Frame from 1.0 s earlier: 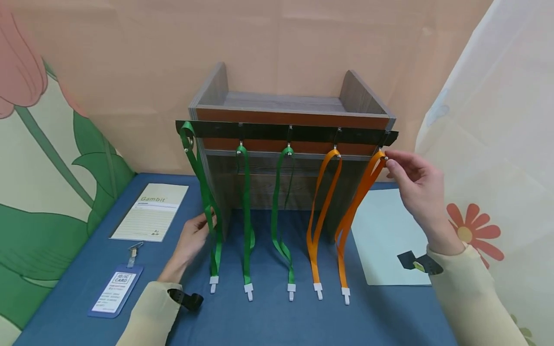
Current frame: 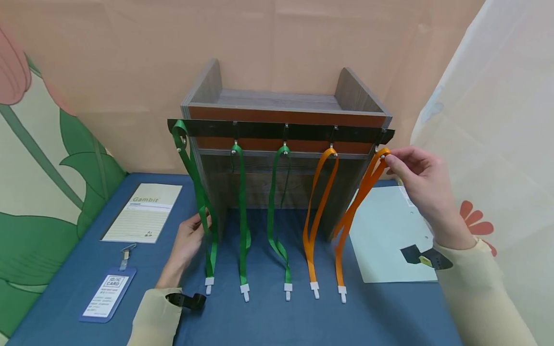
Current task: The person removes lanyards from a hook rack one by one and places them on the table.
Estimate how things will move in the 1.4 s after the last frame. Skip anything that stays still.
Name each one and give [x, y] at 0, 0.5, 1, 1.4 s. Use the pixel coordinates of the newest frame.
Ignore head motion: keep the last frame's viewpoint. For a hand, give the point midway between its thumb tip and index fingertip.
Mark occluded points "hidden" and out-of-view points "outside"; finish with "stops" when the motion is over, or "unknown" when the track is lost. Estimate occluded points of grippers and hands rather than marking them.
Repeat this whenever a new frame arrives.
orange lanyard: [351, 211] [380, 204] [409, 167] [404, 147]
right hand: [382, 157] [420, 135] [463, 93] [460, 75]

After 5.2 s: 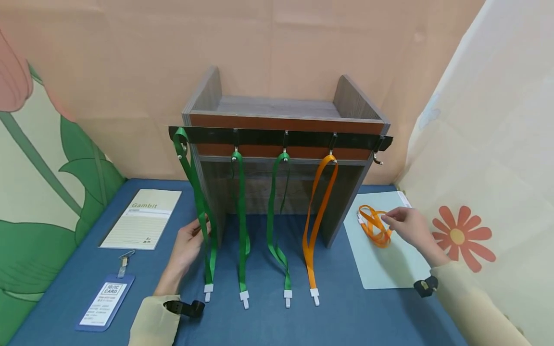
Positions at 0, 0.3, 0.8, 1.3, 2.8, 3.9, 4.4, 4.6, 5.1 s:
orange lanyard: [315, 224] [315, 224] [315, 224] [315, 224] [358, 217] [426, 185] [444, 196] [446, 211] [433, 245]
right hand: [380, 218] [373, 208] [355, 203] [338, 181] [390, 142] [470, 110] [494, 131] [494, 149] [454, 190]

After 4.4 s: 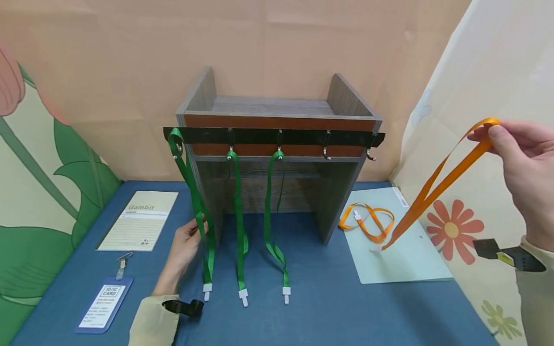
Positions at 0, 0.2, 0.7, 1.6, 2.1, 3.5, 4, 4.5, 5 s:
orange lanyard: [435, 190] [436, 204] [424, 238] [392, 278] stops
right hand: [481, 126] [482, 143] [445, 184] [401, 234] [383, 251] [363, 239] [327, 214] [296, 188] [280, 163]

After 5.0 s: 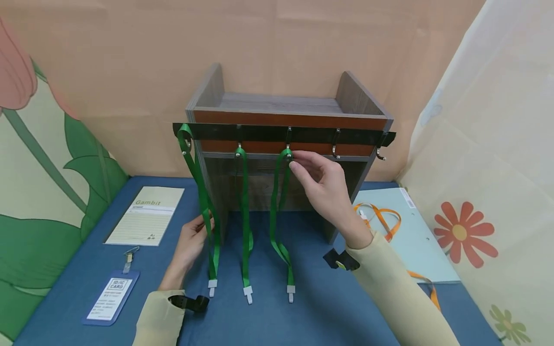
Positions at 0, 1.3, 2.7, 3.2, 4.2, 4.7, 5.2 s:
green lanyard: [274, 219] [317, 209] [375, 208] [373, 223] [350, 272] [346, 279] [345, 279]
right hand: [288, 161] [339, 135] [409, 139] [412, 168] [357, 226] [344, 246] [345, 265]

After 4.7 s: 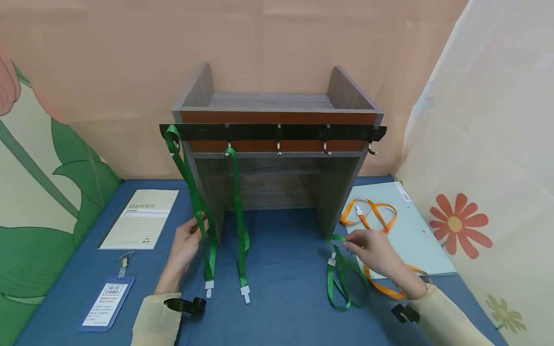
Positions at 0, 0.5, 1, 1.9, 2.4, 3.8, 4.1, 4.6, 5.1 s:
green lanyard: [342, 276] [341, 276] [339, 276] [333, 285] stops
green lanyard: [241, 220] [241, 220] [241, 220] [241, 220] [241, 220] [241, 221] [255, 211] [269, 201] [286, 219]
right hand: [339, 243] [342, 261] [341, 266] [312, 249] [267, 207] [234, 158] [250, 145] [284, 134] [308, 160]

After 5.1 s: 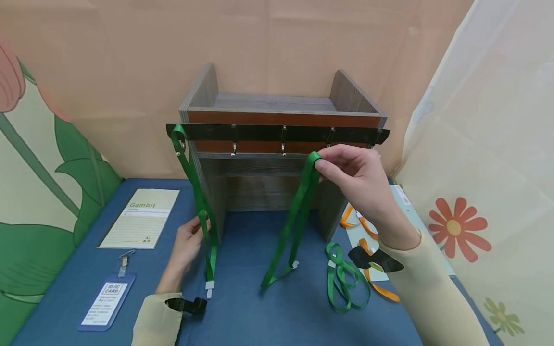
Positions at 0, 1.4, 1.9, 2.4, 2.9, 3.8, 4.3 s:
green lanyard: [292, 219] [295, 283] stops
right hand: [313, 161] [293, 267] [290, 254] [251, 193] [214, 169] [189, 166] [199, 165]

